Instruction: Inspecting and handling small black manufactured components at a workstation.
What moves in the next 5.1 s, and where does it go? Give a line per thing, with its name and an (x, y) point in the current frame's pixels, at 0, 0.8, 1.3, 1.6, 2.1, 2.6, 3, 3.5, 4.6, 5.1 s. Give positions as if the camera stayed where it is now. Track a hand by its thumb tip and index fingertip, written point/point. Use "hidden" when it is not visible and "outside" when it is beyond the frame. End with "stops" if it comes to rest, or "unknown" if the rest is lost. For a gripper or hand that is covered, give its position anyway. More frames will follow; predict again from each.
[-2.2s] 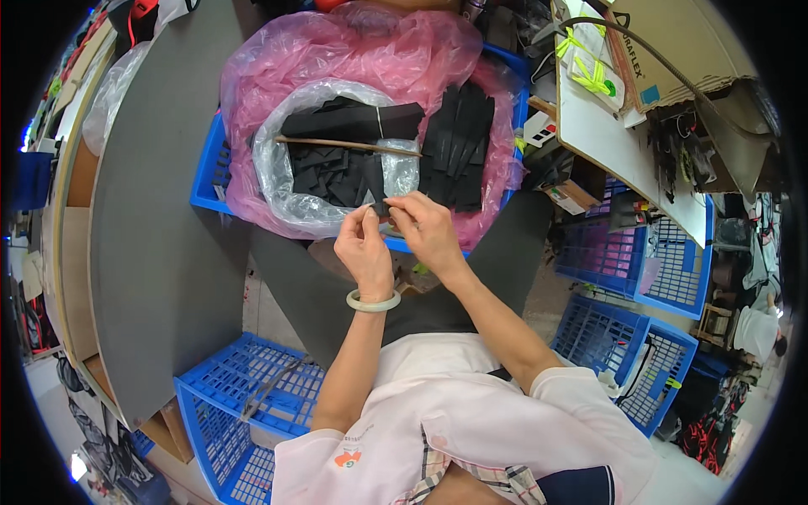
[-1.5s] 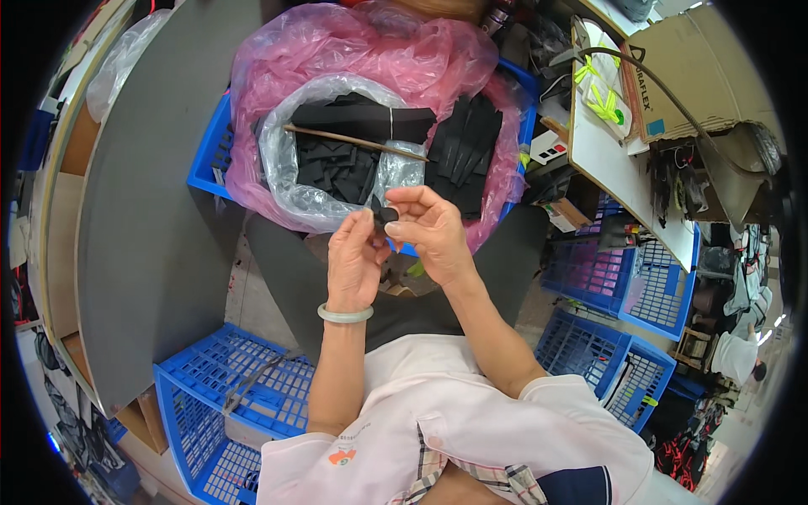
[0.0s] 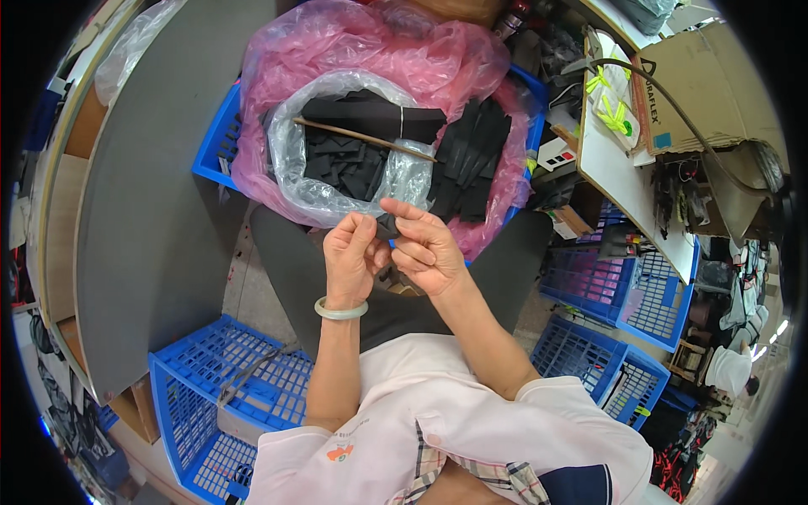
short black fabric sleeve: (385, 227) (387, 234) (396, 221) (382, 213) (386, 221) (383, 226) (382, 232) (369, 253) (348, 233) (334, 238)
left hand: (368, 218)/(372, 235) (377, 238)/(378, 232) (381, 236)/(388, 218) (364, 235)/(375, 218) (369, 242)/(375, 220) (361, 240)/(375, 220) (349, 235)/(366, 221) (360, 215)/(371, 200) (328, 202)/(345, 224) (305, 199)/(329, 213)
right hand: (405, 223)/(386, 204) (399, 232)/(396, 215) (403, 225)/(410, 214) (414, 209)/(420, 197) (404, 217)/(410, 208) (408, 222)/(404, 220) (398, 233)/(389, 240) (368, 260)/(371, 270) (357, 236)/(353, 250) (348, 262)/(335, 266)

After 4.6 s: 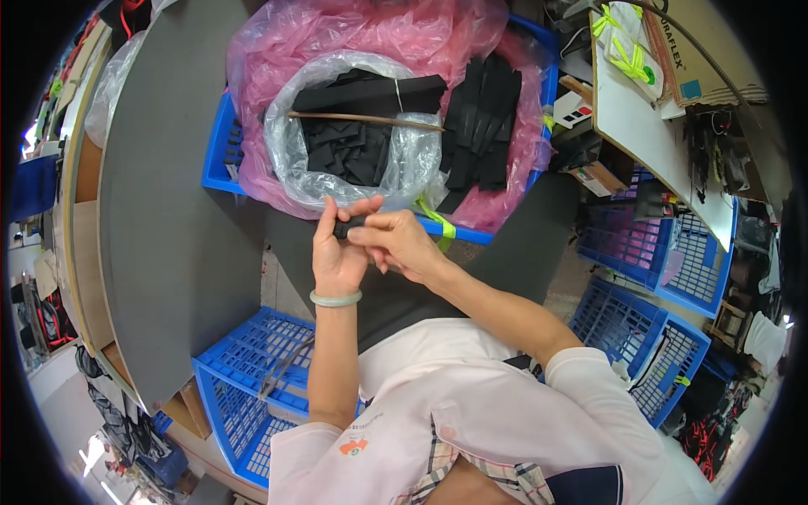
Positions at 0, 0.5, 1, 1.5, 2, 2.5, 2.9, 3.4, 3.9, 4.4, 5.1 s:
short black fabric sleeve: (348, 229) (334, 238) (340, 239) (334, 242) (333, 226) (337, 201) (314, 166) (280, 178) (271, 168) (234, 180) (294, 175)
wooden stick: (367, 119) (367, 119) (367, 119) (367, 119) (367, 119) (367, 119) (365, 119) (358, 191) (339, 192) (333, 203) (335, 191)
left hand: (324, 200)/(344, 221) (297, 203)/(324, 214) (326, 210)/(345, 235) (312, 206)/(326, 229) (343, 207)/(351, 225) (352, 181)/(357, 204) (289, 149)/(306, 164) (258, 158)/(275, 167) (274, 153)/(297, 178) (241, 171)/(278, 180) (287, 167)/(290, 175)
right hand: (357, 231)/(356, 246) (351, 259)/(341, 264) (347, 257)/(343, 257) (387, 267)/(357, 246) (371, 260)/(362, 247) (369, 239)/(364, 226) (404, 135)/(405, 122) (438, 215)/(425, 193) (397, 216)/(389, 205) (390, 236)/(383, 224) (382, 219)/(371, 237)

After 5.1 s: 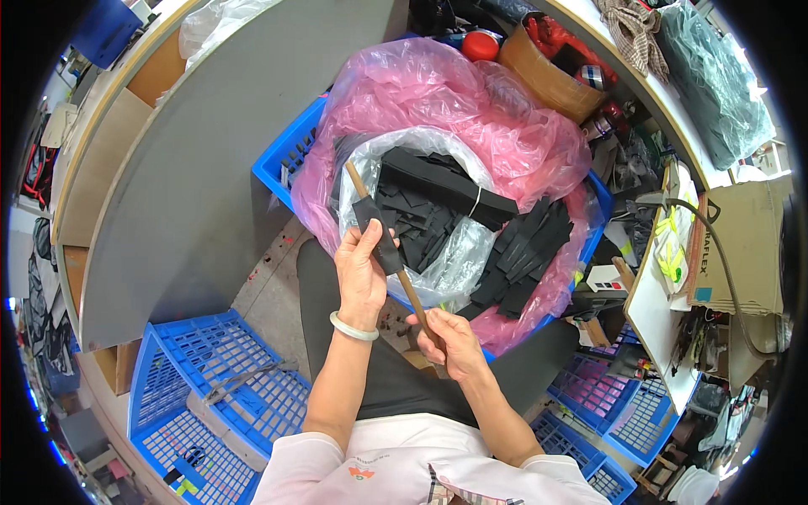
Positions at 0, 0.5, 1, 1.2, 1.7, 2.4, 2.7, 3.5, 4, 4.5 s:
short black fabric sleeve: (377, 235) (360, 214) (386, 236) (398, 251) (367, 213) (400, 209) (448, 223) (416, 241) (415, 272) (398, 253)
wooden stick: (398, 265) (401, 261) (451, 215) stops
long black strap: hidden hidden hidden (449, 182) (449, 182) (431, 175) (495, 152) (464, 263) (469, 293) (449, 299)
left hand: (376, 223)/(374, 232) (358, 204)/(349, 220) (398, 237)/(376, 236) (409, 254)/(390, 246) (372, 199)/(386, 192) (411, 211)/(410, 199) (438, 220)/(439, 219) (443, 245)/(438, 257) (411, 233)/(421, 252) (420, 235)/(427, 246)
right hand: (433, 314)/(413, 323) (445, 305)/(434, 313) (435, 236)/(437, 225) (409, 231)/(411, 231) (400, 209)/(403, 211) (427, 169)/(433, 164) (517, 135)/(534, 130) (460, 277)/(480, 253) (453, 296)/(466, 288) (443, 294)/(452, 290)

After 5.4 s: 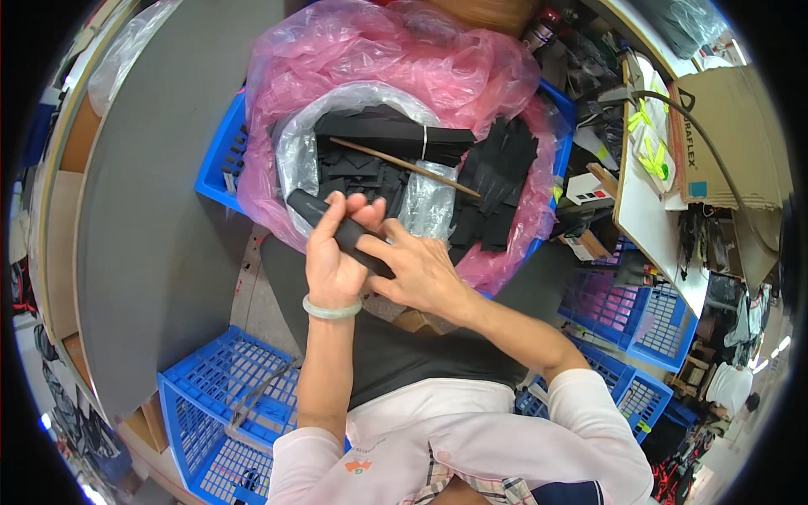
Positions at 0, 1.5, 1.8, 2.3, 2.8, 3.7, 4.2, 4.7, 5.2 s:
short black fabric sleeve: (328, 222) (403, 296) (407, 289) (423, 287) (438, 226) hidden hidden hidden hidden
long black strap: (380, 263) (460, 257) (442, 308) (426, 255) (437, 235) (500, 175) (500, 175) (500, 175) hidden
short black fabric sleeve: hidden hidden hidden hidden hidden hidden (341, 197) (353, 199) (394, 233)
left hand: (336, 198)/(340, 200) (438, 306)/(432, 288) (439, 266)/(410, 262) (447, 264)/(457, 287) (445, 252)/(454, 263) (349, 176)/(349, 173) (337, 190)/(337, 191) (357, 197)/(368, 194) (390, 228)/(407, 221)
right hand: (381, 280)/(366, 247) (454, 298)/(432, 287) (444, 304)/(434, 286) (439, 211)/(438, 208) (435, 200)/(435, 202) (383, 140)/(383, 127) (371, 162)/(371, 153) (397, 210)/(397, 191) (441, 246)/(432, 218)

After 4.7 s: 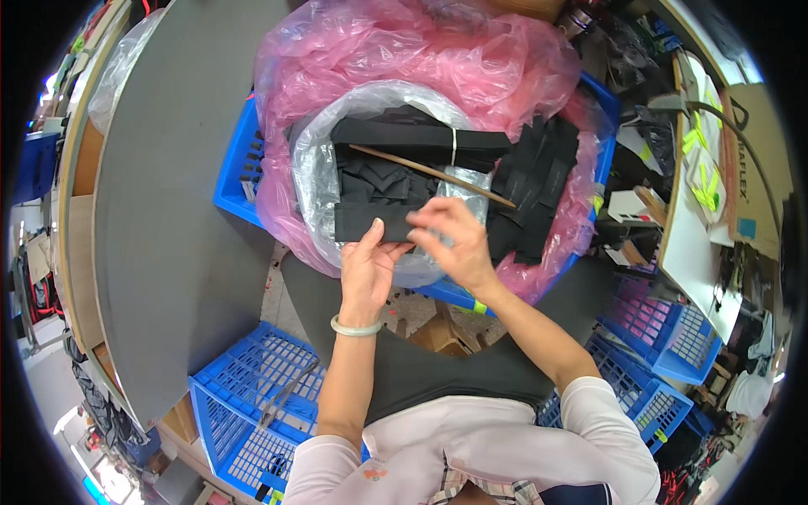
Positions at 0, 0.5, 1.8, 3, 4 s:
short black fabric sleeve: (374, 222) (416, 270) (506, 295) (469, 283) (475, 280)
left hand: (377, 221)/(390, 215) (412, 264)/(431, 254) (496, 302)/(498, 290) (460, 277)/(465, 266) (477, 301)/(478, 295)
right hand: (422, 234)/(421, 214) (467, 286)/(457, 256) (511, 306)/(522, 304) (470, 288)/(473, 286) (509, 299)/(523, 283)

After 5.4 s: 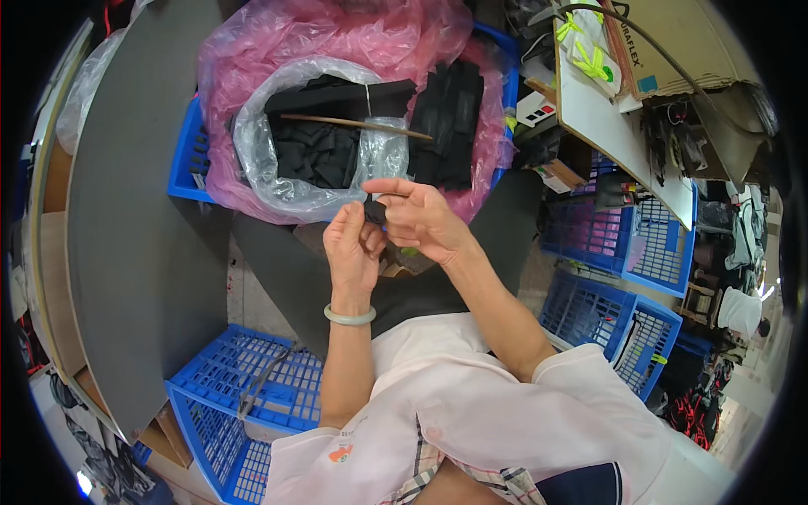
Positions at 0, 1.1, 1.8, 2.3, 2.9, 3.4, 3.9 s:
short black fabric sleeve: (375, 211) (361, 201) (369, 173) (360, 184) (358, 179) (370, 191) (344, 198)
left hand: (360, 206)/(365, 220) (351, 202)/(353, 206) (364, 183)/(367, 179) (352, 183)/(350, 182) (344, 201)/(352, 182) (348, 214)/(356, 186) (313, 197)/(325, 183)
right hand: (395, 216)/(377, 190) (380, 201)/(376, 193) (383, 178)/(382, 165) (372, 183)/(372, 179) (384, 171)/(384, 156) (395, 172)/(387, 172) (367, 215)/(364, 226)

